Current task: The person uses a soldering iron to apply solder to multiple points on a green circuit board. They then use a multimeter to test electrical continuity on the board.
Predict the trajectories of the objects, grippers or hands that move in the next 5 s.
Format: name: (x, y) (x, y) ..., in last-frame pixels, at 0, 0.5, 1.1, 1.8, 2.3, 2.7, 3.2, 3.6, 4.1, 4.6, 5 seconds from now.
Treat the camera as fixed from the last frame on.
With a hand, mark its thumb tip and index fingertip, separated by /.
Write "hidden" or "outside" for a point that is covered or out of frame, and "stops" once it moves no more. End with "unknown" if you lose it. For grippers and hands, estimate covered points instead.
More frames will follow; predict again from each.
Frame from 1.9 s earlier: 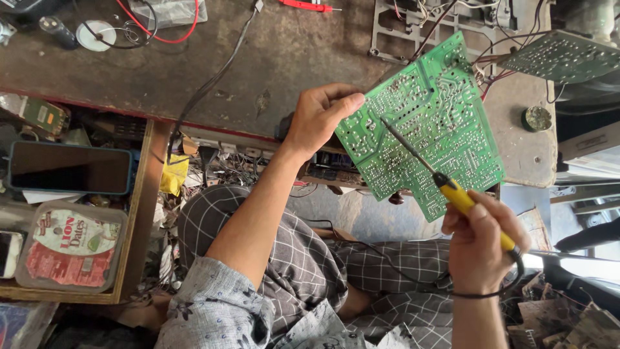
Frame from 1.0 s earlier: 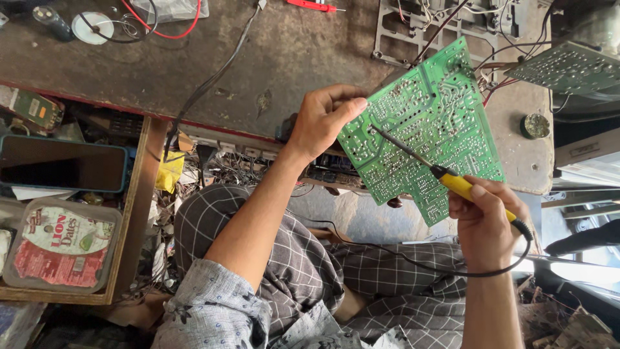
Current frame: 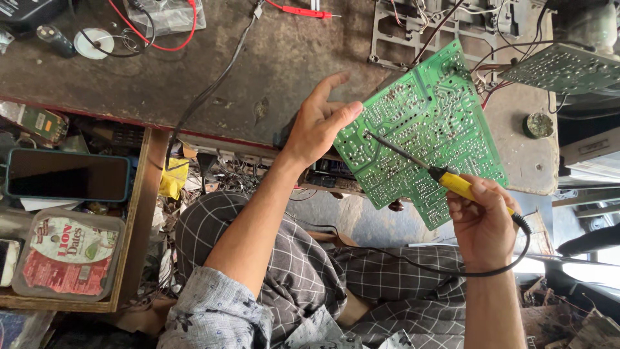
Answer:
green circuit board: (425, 136) (426, 136) (422, 136) (421, 136) (420, 135) (421, 134) (419, 136) (404, 147) (403, 146) (402, 144) (404, 141)
yellow soldering iron: (447, 178) (440, 194) (415, 209) (405, 214) (405, 214) (406, 214) (407, 214) (397, 218) (445, 196) (435, 183) (439, 180)
left hand: (356, 107)/(347, 75) (357, 109)/(347, 76) (354, 107)/(342, 73) (353, 108)/(340, 75) (351, 108)/(339, 74) (351, 108)/(343, 78) (352, 106)/(365, 112) (344, 108)/(360, 113) (345, 107)/(361, 111) stops
right hand: (482, 186)/(467, 181) (471, 208)/(461, 200) (427, 227)/(435, 219) (412, 234)/(417, 227) (410, 235)/(417, 227) (412, 233)/(417, 227) (412, 233)/(420, 225) (403, 238)/(409, 232) (478, 217)/(466, 207) (470, 194)/(457, 187) (476, 193)/(461, 186)

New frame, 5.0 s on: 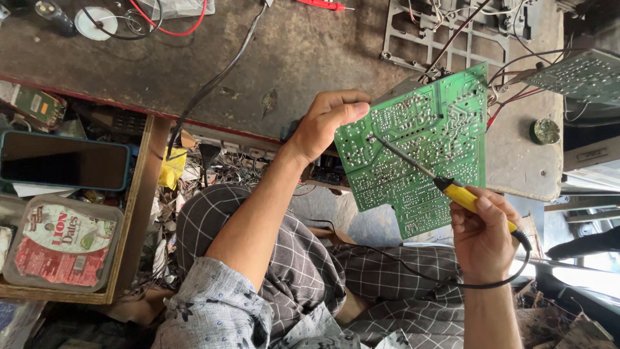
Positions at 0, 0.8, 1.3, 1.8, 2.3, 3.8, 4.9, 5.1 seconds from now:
green circuit board: (418, 149) (421, 147) (411, 158) (407, 171) (406, 164) (408, 165) stops
yellow soldering iron: (449, 189) (450, 185) (426, 195) (422, 203) (423, 205) (428, 204) stops
left hand: (362, 108)/(376, 116) (363, 105)/(377, 111) (346, 118)/(366, 114) (333, 98)/(352, 111) (327, 92)/(355, 109) (326, 86)/(365, 105) stops
right hand: (487, 204)/(472, 196) (482, 196)/(472, 186) (456, 204)/(447, 199) (451, 215)/(443, 205) (449, 222)/(441, 211) (457, 219)/(446, 211) (467, 221)/(458, 211) (461, 221)/(454, 212)

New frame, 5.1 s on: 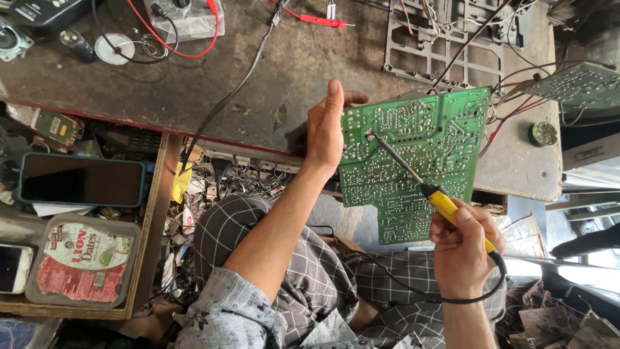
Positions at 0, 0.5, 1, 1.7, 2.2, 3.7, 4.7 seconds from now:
yellow soldering iron: (436, 198) (431, 205) (418, 213) (415, 212) (423, 207) (433, 198) (429, 198)
right hand: (465, 213)/(457, 205) (459, 225)/(451, 216) (431, 231)/(439, 222) (419, 237)/(428, 225) (432, 227)/(441, 219) (456, 213)/(451, 203) (452, 214)/(446, 204)

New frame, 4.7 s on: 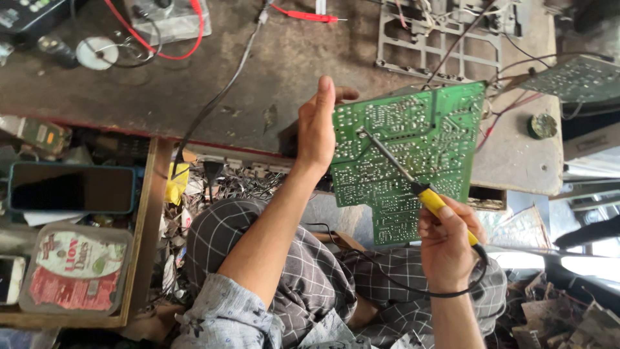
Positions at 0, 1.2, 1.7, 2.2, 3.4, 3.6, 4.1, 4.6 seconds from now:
green circuit board: (408, 160) (406, 157) (407, 156) (406, 157) (437, 138) (434, 136) stops
yellow soldering iron: (425, 196) (427, 196) (426, 196) (425, 197) (445, 208) (443, 216) (442, 238) (439, 239)
left hand: (323, 84)/(355, 97) (346, 91)/(339, 132) (346, 90)/(336, 133) (342, 91)/(332, 130) (342, 140)/(363, 144) (340, 146)/(350, 145) (343, 150)/(353, 148) (337, 152)/(347, 150)
right hand: (449, 212)/(443, 201) (452, 212)/(447, 202) (452, 213)/(446, 201) (449, 214)/(444, 202) (471, 222)/(461, 211) (466, 231)/(460, 220) (455, 254)/(460, 246) (446, 256)/(457, 248)

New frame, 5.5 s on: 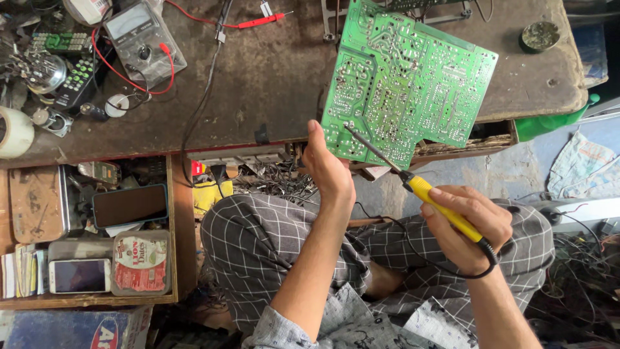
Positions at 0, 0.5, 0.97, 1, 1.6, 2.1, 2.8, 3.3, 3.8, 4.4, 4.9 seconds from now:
green circuit board: (407, 85) (408, 90) (410, 91) (410, 92) (416, 94) (409, 93) stops
yellow soldering iron: (418, 185) (414, 191) (414, 192) (414, 192) (425, 194) (426, 197) (433, 199) (419, 198) (411, 203) (422, 208) (424, 207)
left hand: (309, 126)/(330, 122) (310, 132)/(331, 124) (309, 133)/(329, 123) (309, 134)/(329, 123) (327, 107)/(346, 119) (333, 109)/(341, 138) (334, 110)/(334, 143) (335, 110)/(332, 147) (332, 112)/(348, 132) stops
right hand: (428, 202)/(436, 191) (422, 205)/(429, 196) (421, 209)/(433, 198) (421, 209)/(433, 198) (434, 211)/(444, 195) (437, 213)/(448, 198) (444, 213)/(451, 200) (439, 213)/(436, 201) (432, 217)/(426, 206) (429, 223)/(442, 211) (430, 225)/(443, 212)

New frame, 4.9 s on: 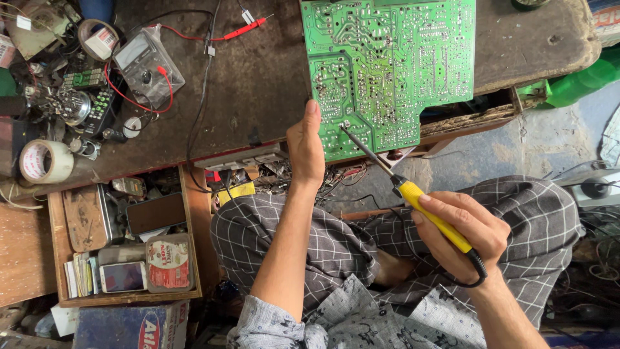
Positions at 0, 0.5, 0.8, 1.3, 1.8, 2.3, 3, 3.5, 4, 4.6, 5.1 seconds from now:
yellow soldering iron: (407, 190) (407, 190) (406, 190) (395, 196) (400, 192) (400, 192) (417, 192) (414, 182) (420, 182) (411, 182) (407, 191)
right hand: (417, 208)/(426, 194) (418, 207)/(426, 193) (416, 208)/(424, 193) (401, 215)/(408, 204) (410, 212)/(416, 195) (409, 213)/(416, 198) (432, 206)/(437, 194) (428, 199)/(435, 185) (445, 195)/(439, 180) (437, 191)/(424, 183) (430, 207)/(425, 193)

